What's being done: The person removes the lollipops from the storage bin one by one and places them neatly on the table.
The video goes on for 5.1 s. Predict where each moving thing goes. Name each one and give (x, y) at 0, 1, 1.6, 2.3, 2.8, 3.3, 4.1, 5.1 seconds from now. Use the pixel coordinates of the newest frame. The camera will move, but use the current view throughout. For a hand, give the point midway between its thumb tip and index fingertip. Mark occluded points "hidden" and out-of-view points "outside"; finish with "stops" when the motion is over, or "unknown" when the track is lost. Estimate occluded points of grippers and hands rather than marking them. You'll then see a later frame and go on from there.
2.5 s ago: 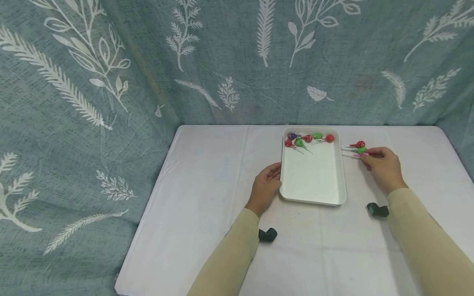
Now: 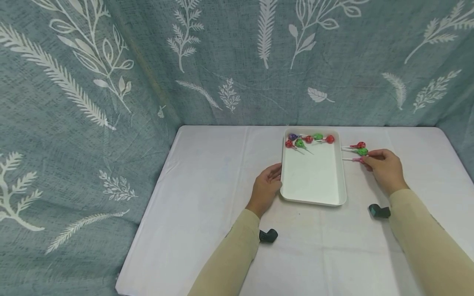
right hand: (352, 155) (358, 150) (355, 145) (337, 146) (321, 146) (313, 145) (292, 143) (275, 148)

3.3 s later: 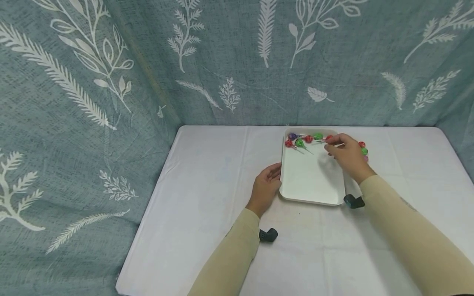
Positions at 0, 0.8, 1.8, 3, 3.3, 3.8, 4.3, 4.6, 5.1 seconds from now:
red lollipop: (291, 145) (291, 145) (289, 143) (299, 140) (308, 140) (323, 139) (334, 139) (341, 139) (352, 146)
right hand: (313, 143) (293, 142) (275, 147) (285, 142) (292, 140) (306, 139) (317, 138) (323, 138) (340, 144)

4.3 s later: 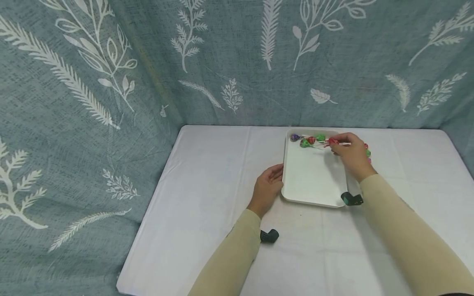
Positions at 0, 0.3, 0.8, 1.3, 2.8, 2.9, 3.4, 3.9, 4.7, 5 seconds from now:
red lollipop: (336, 143) (343, 143) (355, 150) (362, 154) (366, 164) stops
right hand: (319, 141) (325, 141) (342, 147) (352, 152) (356, 161) (357, 161) (358, 161) (358, 161) (359, 158) (360, 155)

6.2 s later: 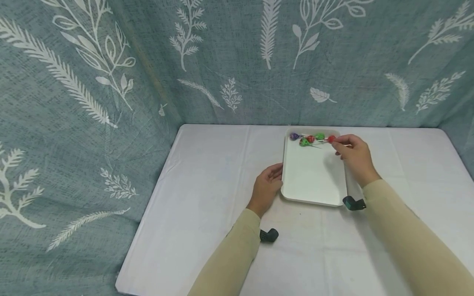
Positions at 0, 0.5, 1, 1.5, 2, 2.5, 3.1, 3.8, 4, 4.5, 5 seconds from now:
green lollipop: (306, 143) (306, 143) (306, 143) (302, 146) (302, 155) (306, 150) (317, 142) (331, 142) (337, 143) (348, 150) (359, 154)
right hand: (321, 141) (306, 140) (298, 143) (291, 150) (289, 154) (290, 150) (303, 141) (318, 141) (324, 142) (336, 148) (349, 155)

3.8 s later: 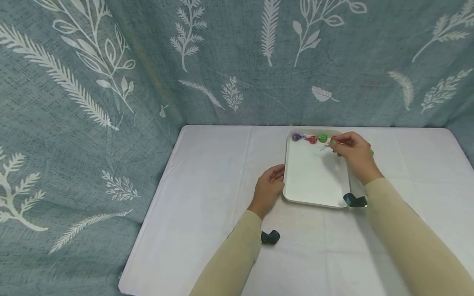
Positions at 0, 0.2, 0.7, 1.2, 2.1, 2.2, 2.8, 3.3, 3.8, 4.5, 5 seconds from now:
green lollipop: (334, 142) (340, 143) (351, 150) (362, 154) (373, 172) (374, 173) (372, 175) stops
right hand: (320, 141) (326, 142) (339, 148) (352, 155) (362, 169) (362, 170) (362, 173) (362, 173) (364, 172) (370, 167) (362, 157)

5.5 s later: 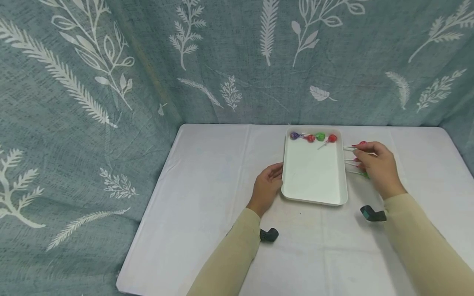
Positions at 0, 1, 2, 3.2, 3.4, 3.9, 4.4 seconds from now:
right hand: (342, 148) (308, 139) (298, 139) (299, 144) (299, 142) (300, 138) (302, 138)

